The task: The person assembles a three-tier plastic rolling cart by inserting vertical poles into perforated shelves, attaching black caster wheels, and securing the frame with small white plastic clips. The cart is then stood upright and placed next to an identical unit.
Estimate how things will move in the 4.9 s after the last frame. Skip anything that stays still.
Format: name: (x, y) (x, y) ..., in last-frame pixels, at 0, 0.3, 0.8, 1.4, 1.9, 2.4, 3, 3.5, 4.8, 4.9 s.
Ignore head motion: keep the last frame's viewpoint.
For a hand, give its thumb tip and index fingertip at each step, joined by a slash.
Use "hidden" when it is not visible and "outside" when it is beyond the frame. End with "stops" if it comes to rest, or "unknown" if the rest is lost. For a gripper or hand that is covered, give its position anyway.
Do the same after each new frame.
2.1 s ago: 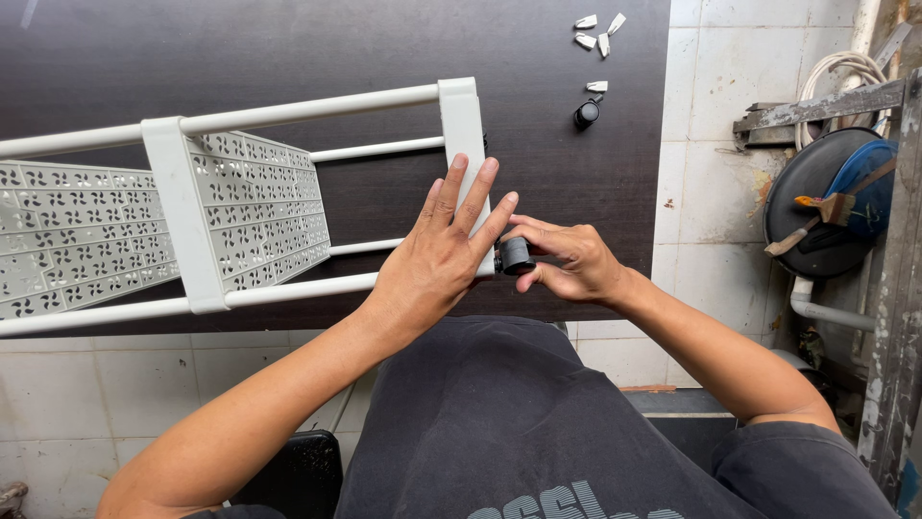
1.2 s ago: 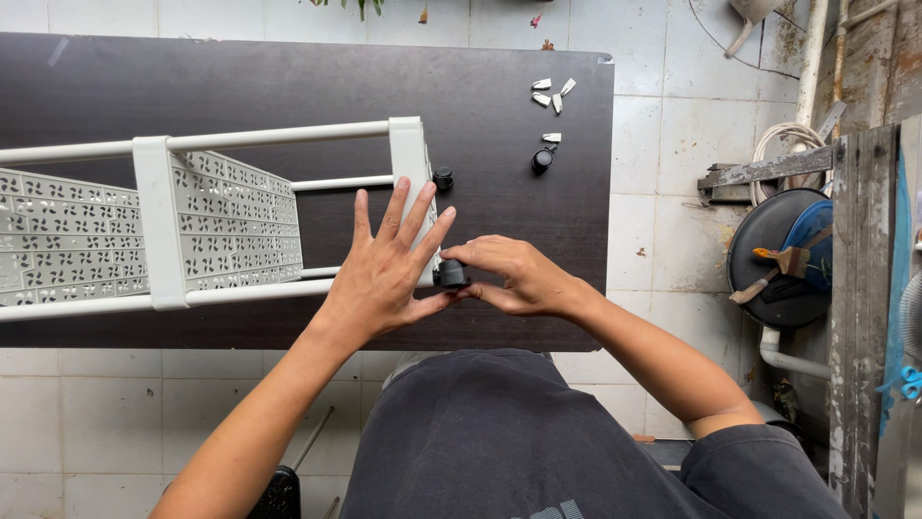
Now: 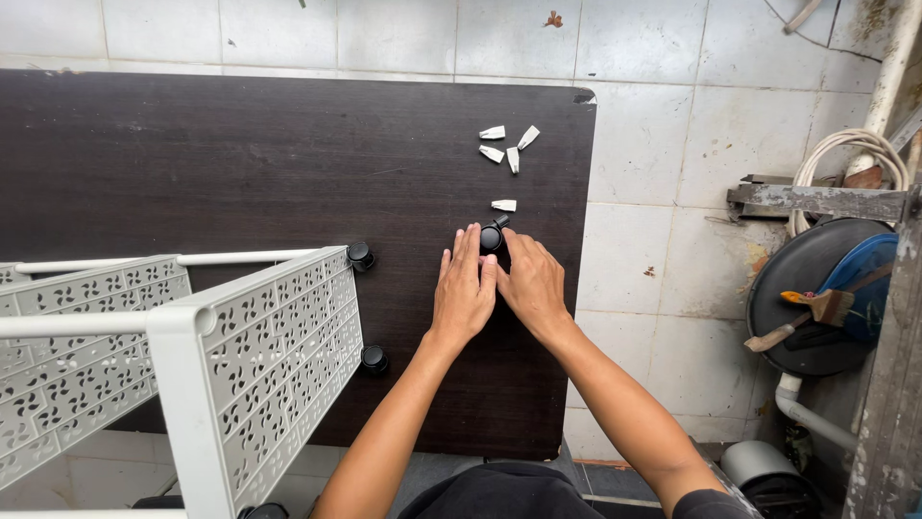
white tiered plastic cart: (158, 368) (158, 368) (158, 368) outside (5, 384) (12, 368) (27, 368) outside (160, 357) (164, 336)
black caster wheel: (491, 236) (492, 242) (453, 289) (351, 297) (352, 280) (333, 276) (335, 273) (309, 352) outside outside
left hand: (492, 258)/(472, 227) (490, 261)/(476, 234) (461, 343)/(436, 289) (331, 366)/(243, 301) (332, 360)/(262, 270) (333, 357)/(263, 270) (336, 363)/(268, 272) (343, 395)/(264, 326) (355, 379)/(302, 365) (373, 360)/(327, 347)
right hand: (490, 261)/(509, 229) (489, 256)/(502, 229) (452, 305)/(441, 266) (373, 309)/(333, 278) (390, 280)/(330, 267) (389, 265)/(292, 261) (389, 259)/(310, 267) (378, 325)/(288, 308) (235, 502)/(159, 464) (228, 494)/(139, 460)

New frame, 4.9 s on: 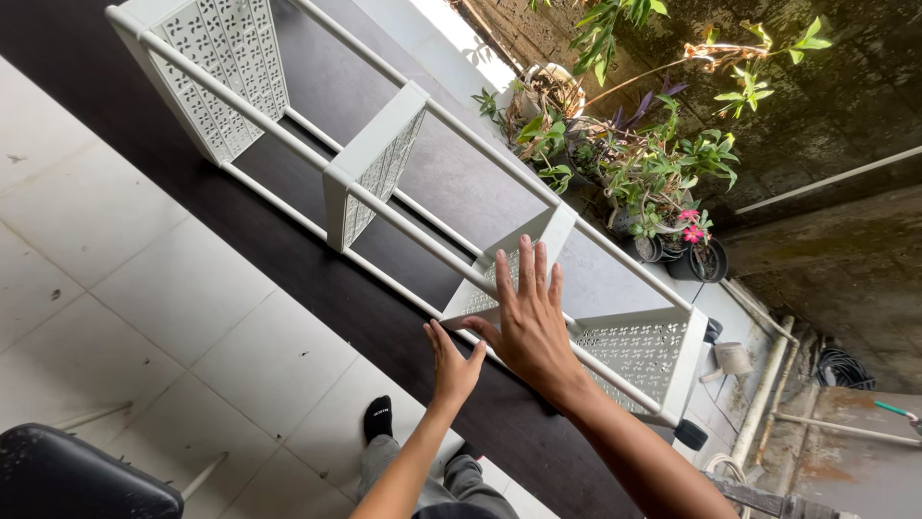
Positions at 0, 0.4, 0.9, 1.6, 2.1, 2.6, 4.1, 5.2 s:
white tiered plastic cart: (425, 219) (421, 217) (402, 218) (569, 186) (822, 262) (845, 182) (747, 124) (685, 144)
left hand: (484, 341)/(431, 319) (471, 332)/(427, 320) (455, 330)/(415, 318) (490, 326)/(446, 280) (590, 340)/(576, 284) (599, 285)/(595, 220) (556, 232)/(604, 180) (540, 200)/(592, 150)
right hand: (465, 326)/(502, 252) (476, 300)/(493, 253) (482, 310)/(480, 299) (645, 359)/(654, 336) (754, 403)/(833, 404) (659, 317)/(766, 307) (642, 279)/(721, 262) (606, 298)/(674, 252)

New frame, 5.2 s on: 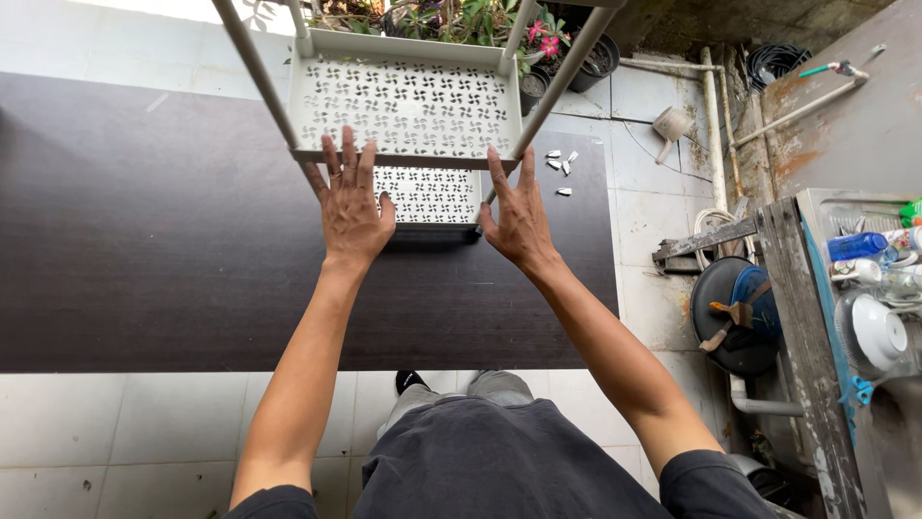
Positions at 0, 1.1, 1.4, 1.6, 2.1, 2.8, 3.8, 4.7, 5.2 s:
white tiered plastic cart: (406, 94) outside stops
small white plastic clip: (563, 190) (548, 206) (561, 181) (584, 154) (621, 150) outside hidden outside hidden
left hand: (379, 193)/(369, 138) (552, 198)/(551, 191) (570, 175)/(567, 172) (594, 153)/(593, 146) (628, 150)/(630, 148) outside unknown
right hand: (486, 210)/(490, 147) (559, 203)/(563, 194) (574, 176)/(575, 169) (601, 152)/(602, 142) (646, 151)/(659, 121) outside unknown

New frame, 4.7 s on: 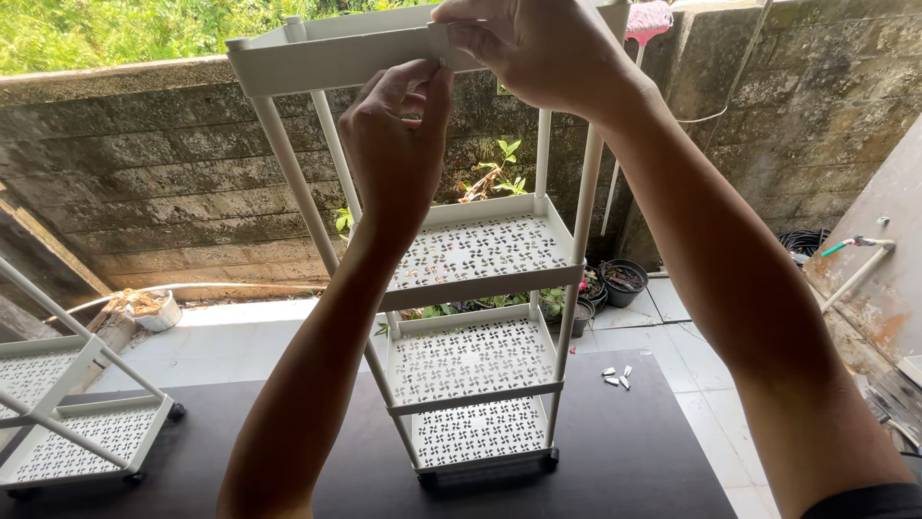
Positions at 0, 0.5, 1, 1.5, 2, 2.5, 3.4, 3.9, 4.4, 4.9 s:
small white plastic clip: (627, 371) (627, 371) (627, 371) (627, 371) (615, 377) (654, 342) (733, 364) (629, 353) (497, 245) (487, 251)
left hand: (442, 73)/(439, 64) (534, 224)/(530, 217) (686, 313)/(682, 306) (618, 395)/(612, 390) (610, 395)/(604, 395) (642, 360)/(636, 363) (708, 383)/(704, 382) (611, 375)/(608, 366) (495, 262)/(488, 255) (494, 266)/(485, 261)
right hand: (450, 34)/(443, 15) (593, 113)/(574, 89) (718, 266)/(711, 252) (634, 381)/(630, 376) (615, 399)/(612, 385) (653, 358)/(647, 345) (722, 374)/(716, 350) (631, 364)/(622, 338) (502, 241)/(493, 235) (491, 251)/(480, 243)

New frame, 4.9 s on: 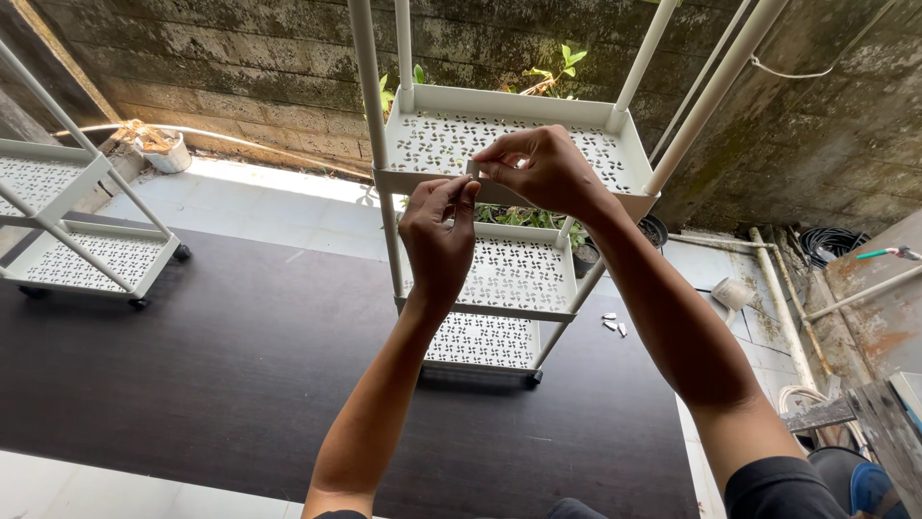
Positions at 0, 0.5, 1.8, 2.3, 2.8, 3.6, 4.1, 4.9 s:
small white plastic clip: (622, 329) (622, 329) (622, 329) (581, 315) (616, 294) (680, 327) (617, 256) (560, 153)
left hand: (476, 188)/(471, 180) (467, 206)/(466, 199) (588, 326)/(586, 322) (579, 329)/(571, 330) (603, 306)/(605, 312) (650, 339)/(657, 343) (585, 272)/(585, 265) (559, 172)/(554, 166)
right hand: (483, 171)/(474, 160) (476, 186)/(464, 172) (619, 322)/(616, 312) (585, 329)/(578, 318) (613, 302)/(609, 295) (667, 339)/(662, 317) (611, 267)/(606, 236) (561, 162)/(552, 137)

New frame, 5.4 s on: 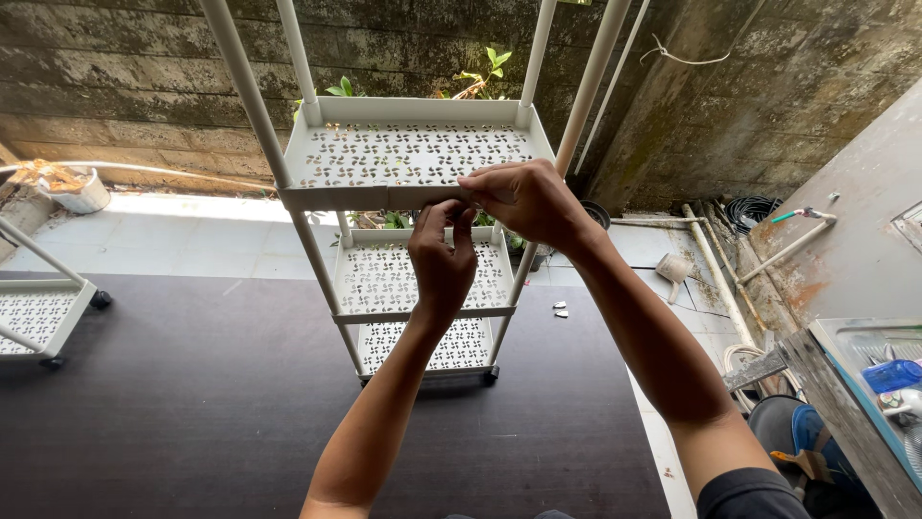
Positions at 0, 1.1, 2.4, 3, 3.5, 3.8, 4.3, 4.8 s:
small white plastic clip: (467, 198) hidden hidden hidden (475, 265) stops
small white plastic clip: (560, 313) (560, 313) (547, 314) (586, 306) (641, 315) (656, 332) (621, 369) (495, 391)
left hand: (471, 210)/(465, 207) (630, 285)/(626, 284) (544, 321)/(540, 322) (576, 314)/(578, 318) (630, 327)/(626, 323) (648, 355)/(646, 343) (612, 389)/(608, 379) (498, 406)/(490, 394)
right hand: (472, 200)/(462, 185) (654, 258)/(649, 248) (554, 321)/(553, 313) (590, 307)/(586, 300) (645, 326)/(638, 305) (656, 340)/(653, 321) (622, 368)/(620, 352) (506, 387)/(496, 375)

